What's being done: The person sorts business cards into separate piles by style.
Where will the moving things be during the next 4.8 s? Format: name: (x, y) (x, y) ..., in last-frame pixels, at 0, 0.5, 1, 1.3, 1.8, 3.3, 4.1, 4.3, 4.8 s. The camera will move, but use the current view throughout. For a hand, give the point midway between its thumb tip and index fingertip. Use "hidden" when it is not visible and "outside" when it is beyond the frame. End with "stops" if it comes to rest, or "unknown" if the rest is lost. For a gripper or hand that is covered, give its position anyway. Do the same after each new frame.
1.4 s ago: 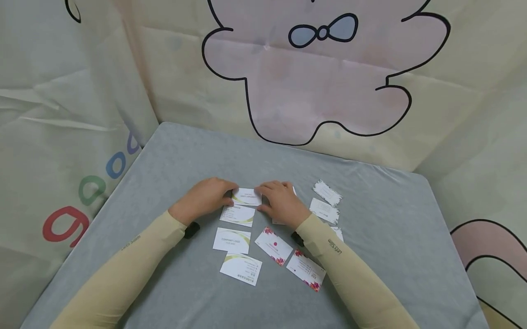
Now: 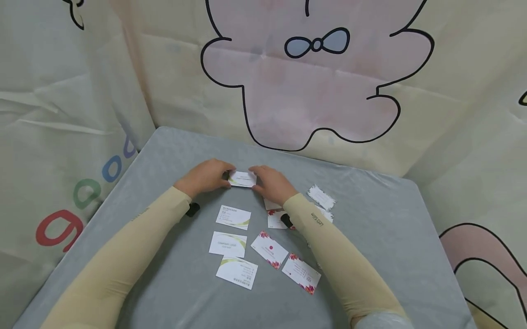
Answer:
white business card with yellow curves: (233, 218) (233, 218) (233, 218) (233, 218) (233, 216) (236, 213) (243, 179) stops
left hand: (236, 178) (235, 178) (231, 191) (228, 212) (226, 215) (230, 210) (236, 176) stops
right hand: (254, 179) (254, 181) (252, 197) (247, 221) (247, 220) (249, 216) (255, 181) stops

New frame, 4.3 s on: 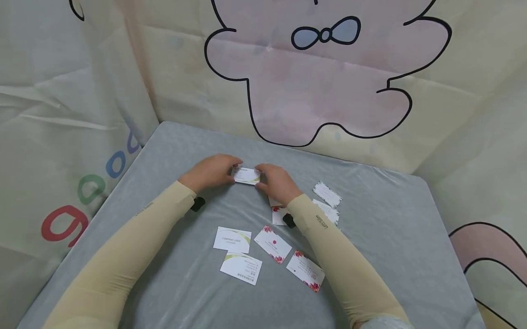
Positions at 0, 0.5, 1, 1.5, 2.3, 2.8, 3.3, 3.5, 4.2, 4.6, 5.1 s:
white business card with yellow curves: (232, 240) (232, 240) (232, 240) (232, 240) (233, 239) (232, 240) (239, 216) (241, 199) (247, 177) stops
left hand: (240, 172) (242, 174) (242, 173) (232, 212) (228, 239) (228, 238) (233, 215) (237, 198) (242, 174) stops
right hand: (259, 177) (260, 178) (260, 180) (256, 214) (248, 244) (248, 244) (253, 219) (255, 201) (259, 179) stops

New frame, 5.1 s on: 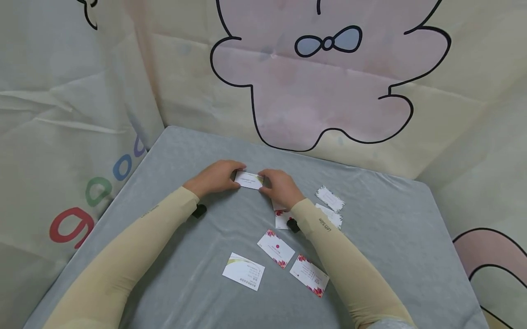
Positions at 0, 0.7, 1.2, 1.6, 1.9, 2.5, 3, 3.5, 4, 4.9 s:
white business card with yellow curves: (244, 271) (244, 271) (244, 271) (244, 271) (243, 272) (244, 271) (247, 263) (250, 223) (251, 186) (250, 181)
left hand: (246, 176) (245, 179) (244, 243) (242, 263) (240, 267) (240, 267) (242, 260) (245, 221) (244, 183) (244, 177)
right hand: (262, 182) (261, 185) (261, 255) (257, 276) (257, 281) (257, 281) (262, 269) (264, 226) (262, 188) (261, 181)

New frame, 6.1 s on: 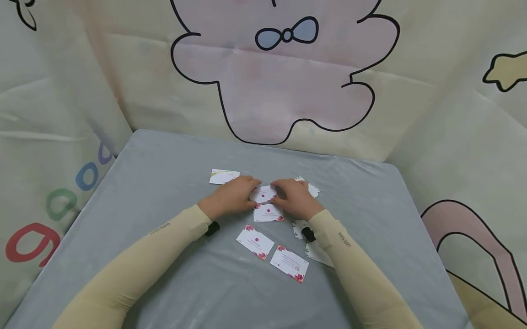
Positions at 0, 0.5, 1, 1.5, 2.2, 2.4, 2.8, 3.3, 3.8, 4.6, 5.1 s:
business card with red flowers: (263, 194) (265, 194) (265, 195) (263, 191) (260, 182) stops
left hand: (261, 193) (259, 195) (259, 198) (258, 189) (254, 180) (255, 180) (254, 180) (259, 201) (262, 215) (261, 214) (259, 203)
right hand: (275, 193) (275, 193) (275, 193) (273, 191) (270, 182) (271, 182) (271, 182) (276, 202) (281, 216) (280, 216) (275, 205)

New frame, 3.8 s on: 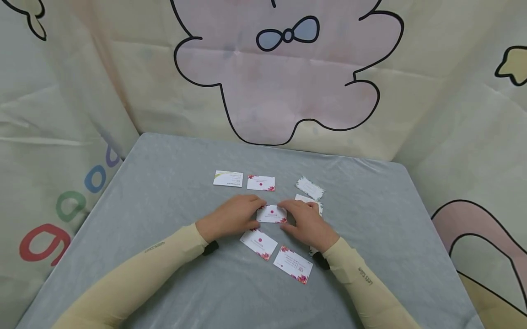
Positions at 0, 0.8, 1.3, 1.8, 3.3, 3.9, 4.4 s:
business card with red flowers: (271, 214) (271, 214) (267, 204) (262, 183) stops
left hand: (264, 215) (264, 214) (261, 203) (256, 180) (256, 220) (254, 237) (252, 237)
right hand: (283, 217) (282, 217) (278, 205) (272, 183) (273, 228) (269, 249) (269, 249)

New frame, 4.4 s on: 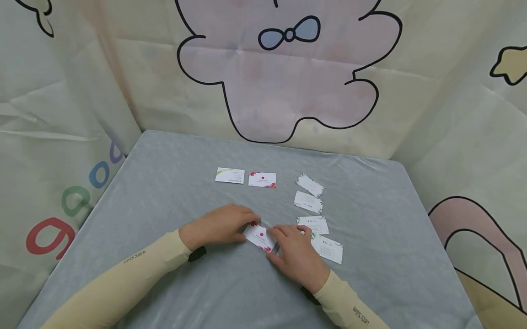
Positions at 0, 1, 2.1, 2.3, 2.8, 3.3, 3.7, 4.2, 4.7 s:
business card with red flowers: (260, 238) (261, 224) (261, 180) stops
left hand: (254, 232) (255, 221) (258, 180) (258, 179) (258, 178) (260, 184) (281, 229) (287, 250) (287, 251)
right hand: (272, 244) (275, 229) (274, 180) (274, 180) (274, 179) (280, 187) (294, 238) (305, 271) (303, 270)

